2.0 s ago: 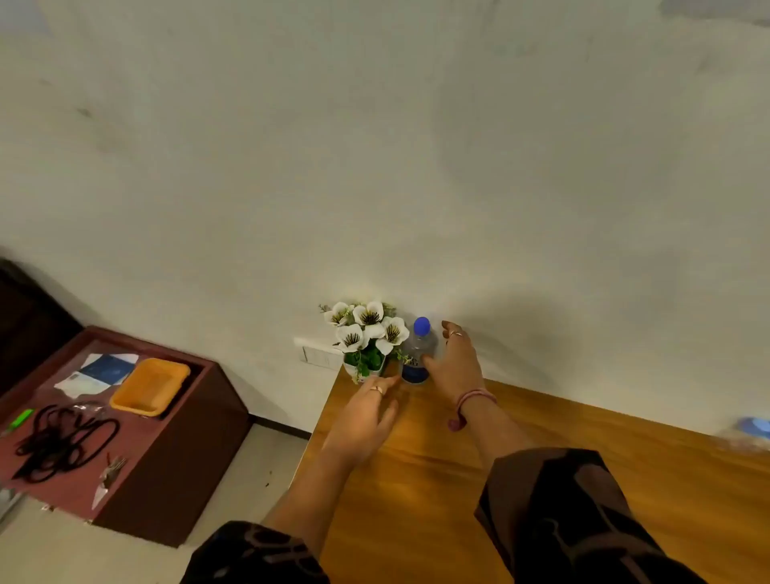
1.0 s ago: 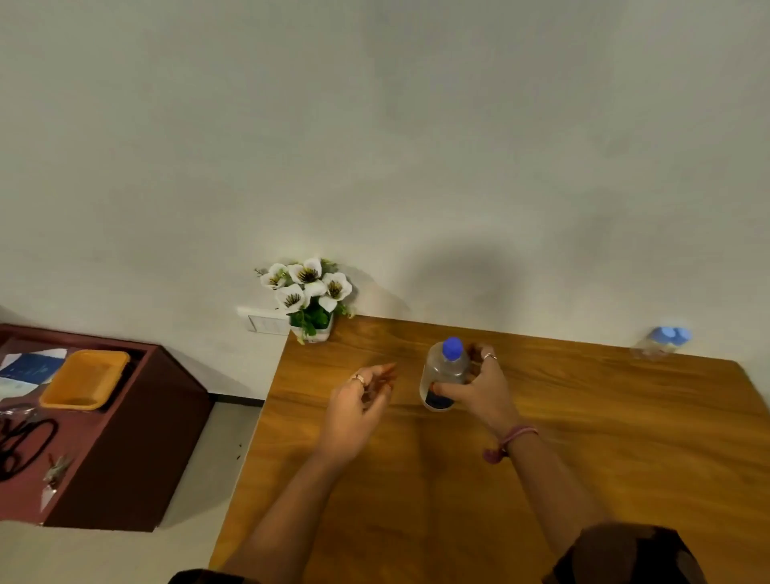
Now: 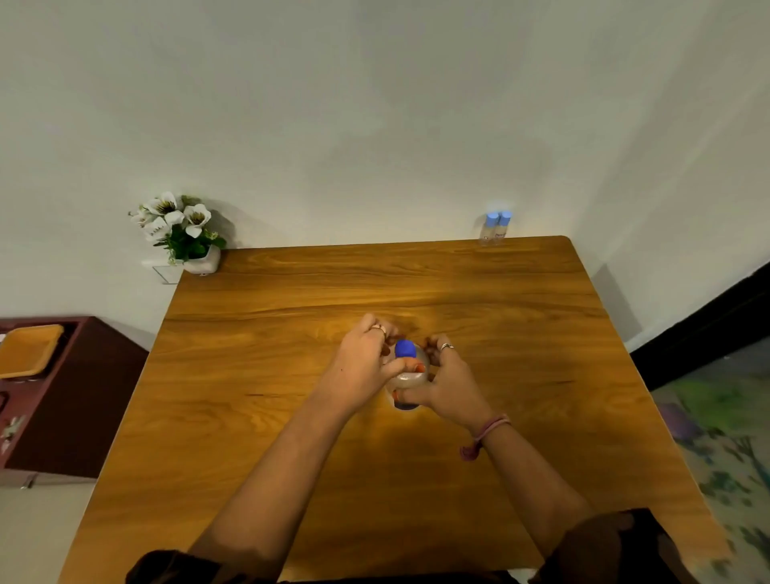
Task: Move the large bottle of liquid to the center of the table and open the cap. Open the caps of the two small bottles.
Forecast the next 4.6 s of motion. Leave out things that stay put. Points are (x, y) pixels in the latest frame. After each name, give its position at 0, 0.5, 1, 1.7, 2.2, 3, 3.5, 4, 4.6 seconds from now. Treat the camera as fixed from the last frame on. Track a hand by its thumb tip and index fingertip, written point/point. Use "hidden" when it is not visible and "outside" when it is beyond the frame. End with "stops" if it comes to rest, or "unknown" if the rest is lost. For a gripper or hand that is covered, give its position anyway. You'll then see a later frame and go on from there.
large clear bottle with blue label: (407, 378) (409, 384) (413, 369) (404, 359) (405, 361) (401, 370) stops
dark blue bottle cap: (405, 349) (409, 354) (411, 339) (359, 372) (364, 379) (363, 388) stops
small clear bottle: (499, 232) (499, 232) (499, 232) (499, 232) (499, 232) (499, 232) (499, 232) (504, 234) (417, 253)
small light blue cap: (505, 217) (505, 217) (505, 217) (505, 217) (505, 217) (505, 217) (506, 216) (508, 222) (433, 226)
left hand: (420, 360)/(402, 325) (426, 366)/(405, 343) (416, 351)/(418, 325) (367, 384)/(355, 363) (366, 391)/(359, 363) (380, 279)/(381, 263) (420, 235)/(423, 221) (426, 247)/(428, 236) (441, 262)/(419, 237)
right hand: (394, 396)/(416, 351) (396, 403)/(419, 356) (399, 386)/(423, 340) (389, 378)/(411, 333) (408, 386)/(421, 330) (521, 235)/(520, 224) (505, 220)/(507, 207) (506, 222)/(514, 215) (429, 230)/(431, 214)

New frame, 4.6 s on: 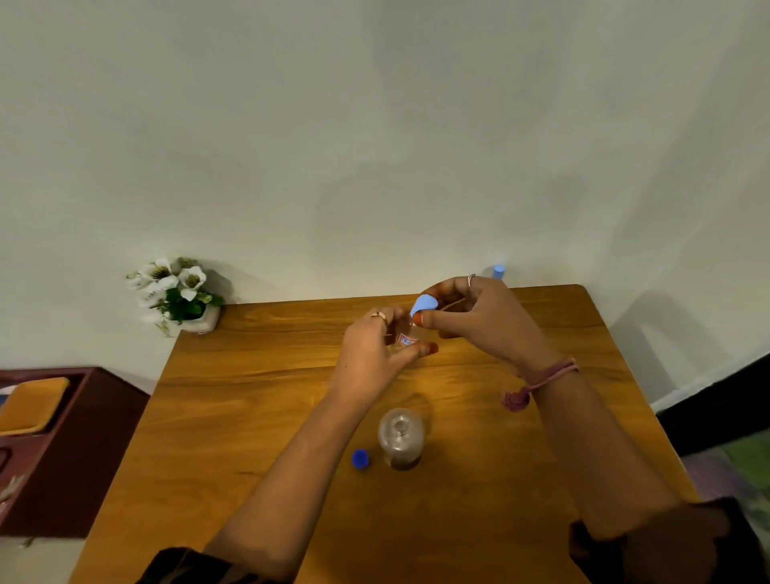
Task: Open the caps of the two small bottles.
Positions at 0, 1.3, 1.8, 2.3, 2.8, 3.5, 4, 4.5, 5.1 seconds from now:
small clear bottle: (408, 335) (282, 465) (282, 483) (344, 515) stops
small light blue cap: (423, 307) (280, 451) (308, 467) (374, 516) stops
small clear bottle: (493, 291) (493, 291) (493, 291) (493, 291) (493, 291) (493, 291) (477, 299) (359, 354) (290, 446)
small light blue cap: (498, 271) (498, 271) (498, 271) (498, 271) (498, 271) (498, 271) (483, 281) (370, 326) (289, 429)
left hand: (434, 344)/(411, 313) (303, 473)/(288, 432) (305, 498)/(297, 457) (350, 525)/(342, 483) (354, 540)/(346, 484) (345, 358)/(336, 329) (367, 340)/(365, 318) (386, 361)/(362, 344) (306, 477)/(294, 445)
right hand: (418, 315)/(421, 295) (260, 472)/(258, 425) (305, 481)/(287, 451) (370, 530)/(378, 497) (386, 548)/(389, 502) (496, 290)/(505, 279) (474, 283)/(481, 275) (353, 329)/(371, 318) (267, 466)/(256, 425)

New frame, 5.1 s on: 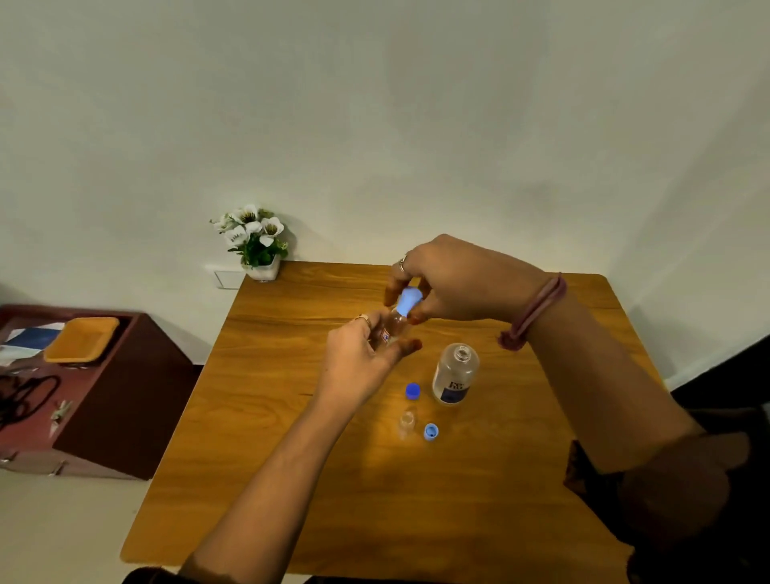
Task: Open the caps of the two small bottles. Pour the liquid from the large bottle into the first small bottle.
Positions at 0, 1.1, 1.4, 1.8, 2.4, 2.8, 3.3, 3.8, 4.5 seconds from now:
large clear bottle with blue label: (455, 373) (455, 373) (455, 373) (455, 373) (455, 373) (454, 371) (470, 339) (489, 189) (526, 81)
small clear bottle: (407, 425) (407, 425) (407, 425) (407, 425) (407, 425) (407, 425) (417, 358) (425, 175) (451, 95)
small clear bottle: (392, 328) (468, 426) (468, 434) (469, 430) (472, 425) (472, 425) (472, 425) (472, 425) hidden
small light blue cap: (408, 300) (522, 390) (503, 423) (492, 432) (495, 429) (495, 429) (495, 429) (495, 429) hidden
left hand: (419, 339)/(405, 318) (484, 438)/(467, 413) (477, 443)/(462, 418) (475, 435)/(453, 410) (472, 454)/(467, 416) (421, 438)/(386, 410) (431, 376)/(420, 359) (442, 201)/(424, 166) (471, 126)/(450, 81)
right hand: (400, 315)/(386, 290) (506, 395)/(514, 375) (498, 429)/(503, 415) (492, 439)/(494, 418) (508, 403)/(503, 377) (451, 396)/(458, 345) (453, 343)/(475, 316) (466, 202)/(490, 132) (510, 127)/(506, 17)

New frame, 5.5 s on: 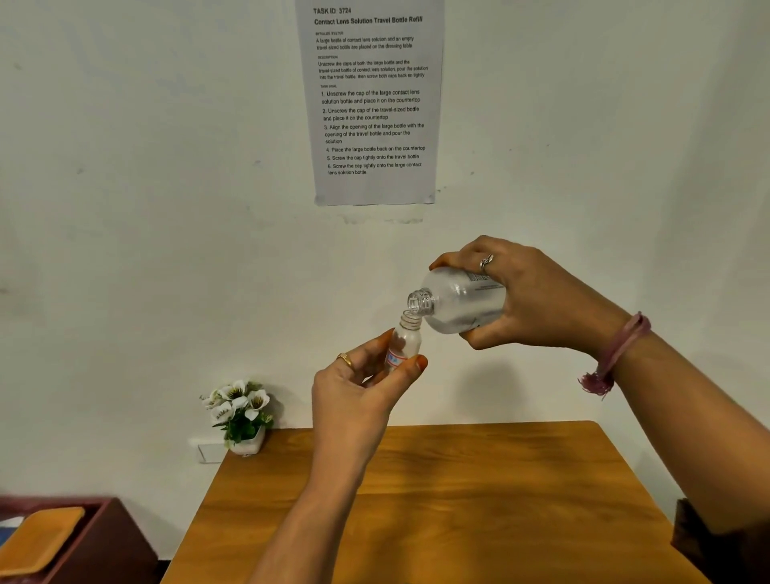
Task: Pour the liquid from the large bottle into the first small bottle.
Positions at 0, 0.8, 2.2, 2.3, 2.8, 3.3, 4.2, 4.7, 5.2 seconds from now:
large clear bottle with blue label: (464, 300) (468, 293) (469, 289) stops
small clear bottle: (403, 344) (410, 339) (415, 339) (416, 339) (419, 341) stops
left hand: (423, 358)/(403, 330) (431, 355)/(411, 327) (436, 354)/(415, 325) (436, 354)/(416, 326) (439, 355)/(417, 329) (440, 359)/(419, 332) (444, 358)/(423, 328) stops
right hand: (461, 335)/(431, 263) (470, 322)/(433, 259) (473, 317)/(436, 257) (474, 316)/(438, 256) (478, 317)/(441, 254) stops

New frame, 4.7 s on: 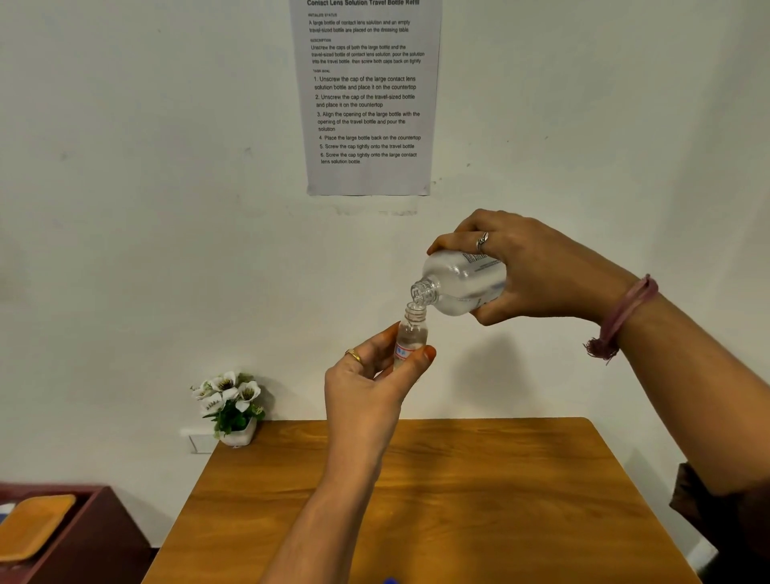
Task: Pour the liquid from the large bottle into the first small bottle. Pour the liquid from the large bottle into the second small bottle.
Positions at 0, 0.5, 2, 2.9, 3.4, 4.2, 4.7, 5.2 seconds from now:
large clear bottle with blue label: (464, 282) (464, 282) (452, 338) (409, 480) (432, 493) (458, 501) (487, 497) (505, 495)
small clear bottle: (410, 336) (411, 335) (395, 367) (347, 576) outside outside stops
left hand: (431, 352)/(410, 322) (433, 351)/(412, 320) (415, 384)/(391, 353) outside/(346, 555) outside outside outside/(453, 579) outside
right hand: (472, 310)/(431, 247) (472, 311)/(431, 249) (441, 369)/(429, 303) (391, 499)/(412, 443) (413, 511)/(442, 457) (440, 521)/(465, 464) (471, 519)/(492, 459) (492, 517)/(504, 460)

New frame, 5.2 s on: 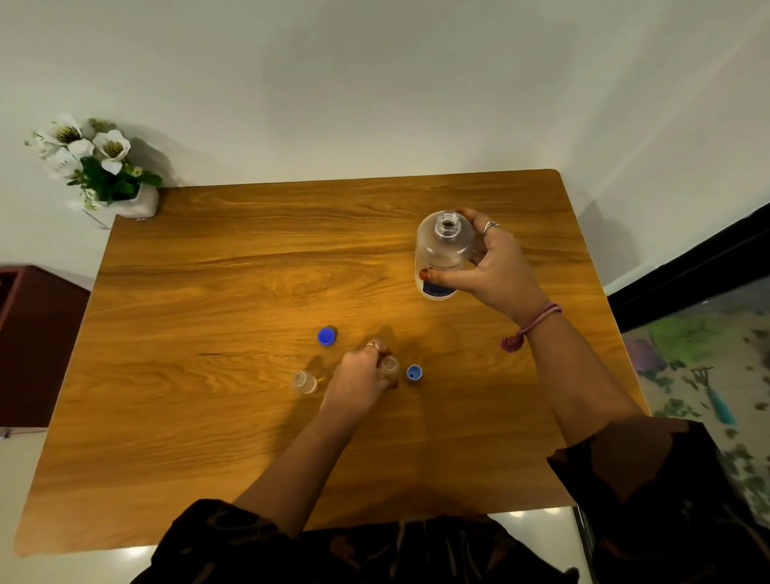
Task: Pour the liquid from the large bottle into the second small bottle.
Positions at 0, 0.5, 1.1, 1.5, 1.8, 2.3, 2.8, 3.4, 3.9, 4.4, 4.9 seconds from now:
large clear bottle with blue label: (443, 254) (457, 198) outside outside outside outside outside outside outside outside outside
small clear bottle: (387, 368) (411, 224) outside outside outside outside outside outside outside outside outside
left hand: (396, 379)/(389, 351) (429, 245)/(404, 212) outside outside outside outside outside outside outside outside outside
right hand: (424, 278)/(449, 217) (434, 219)/(451, 143) outside outside outside outside outside outside outside outside outside

